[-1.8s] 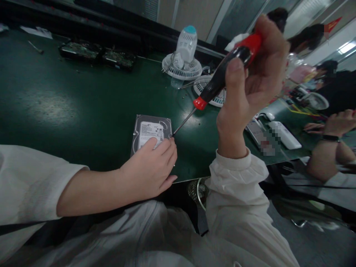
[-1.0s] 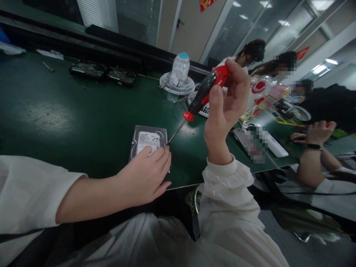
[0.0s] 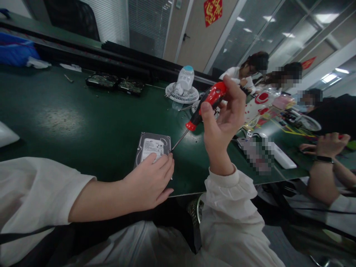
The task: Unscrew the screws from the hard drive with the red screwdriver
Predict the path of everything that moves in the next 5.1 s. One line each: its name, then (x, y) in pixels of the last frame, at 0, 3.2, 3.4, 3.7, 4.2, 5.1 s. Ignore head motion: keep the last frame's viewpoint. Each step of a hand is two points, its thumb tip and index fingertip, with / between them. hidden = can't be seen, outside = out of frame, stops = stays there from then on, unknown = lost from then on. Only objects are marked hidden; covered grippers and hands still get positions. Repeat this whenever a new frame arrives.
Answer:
right hand: (207, 108)/(225, 78) (212, 111)/(232, 81) (222, 116)/(234, 84) (218, 114)/(232, 80) (220, 113)/(232, 79) (220, 111)/(232, 75)

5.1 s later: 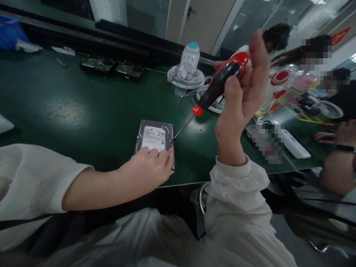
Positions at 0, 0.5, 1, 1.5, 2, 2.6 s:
right hand: (232, 87)/(251, 38) (231, 84)/(249, 45) (231, 87)/(248, 42) (237, 88)/(259, 45) (234, 85)/(249, 47) (213, 86)/(245, 49)

